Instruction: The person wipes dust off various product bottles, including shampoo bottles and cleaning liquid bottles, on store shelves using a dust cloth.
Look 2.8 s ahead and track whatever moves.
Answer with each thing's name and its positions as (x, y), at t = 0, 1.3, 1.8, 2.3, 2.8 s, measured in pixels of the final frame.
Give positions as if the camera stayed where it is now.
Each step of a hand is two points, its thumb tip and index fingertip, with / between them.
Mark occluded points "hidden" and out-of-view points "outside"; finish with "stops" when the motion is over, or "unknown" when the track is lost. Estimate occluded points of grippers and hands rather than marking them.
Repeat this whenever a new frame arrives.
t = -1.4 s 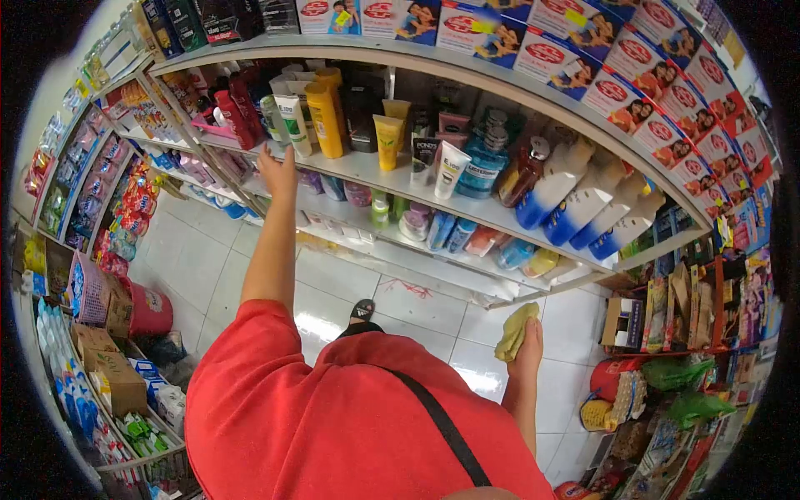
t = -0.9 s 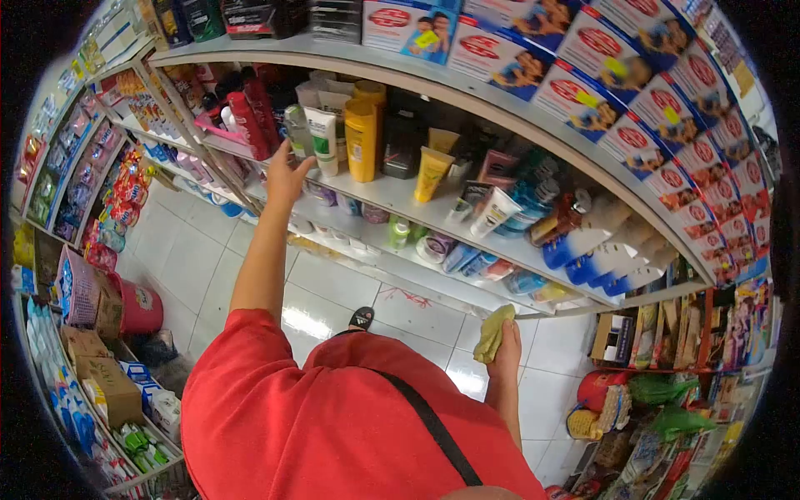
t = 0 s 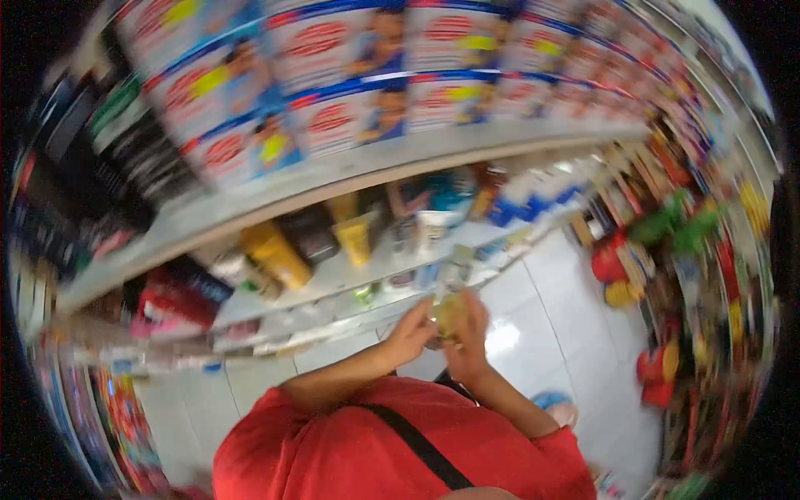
yellow-green dust cloth: (449, 317) (642, 384) (659, 408) (680, 383) (676, 280)
clear bottle with green cap: (451, 282) (667, 364) (668, 394) (671, 373) (679, 263)
left hand: (437, 330)/(444, 300) (648, 361)/(641, 360) (650, 410)/(657, 392) (658, 376)/(667, 363) (674, 275)/(668, 262)
right hand: (439, 339)/(448, 307) (628, 393)/(644, 382) (655, 411)/(660, 401) (678, 383)/(683, 382) (671, 280)/(679, 276)

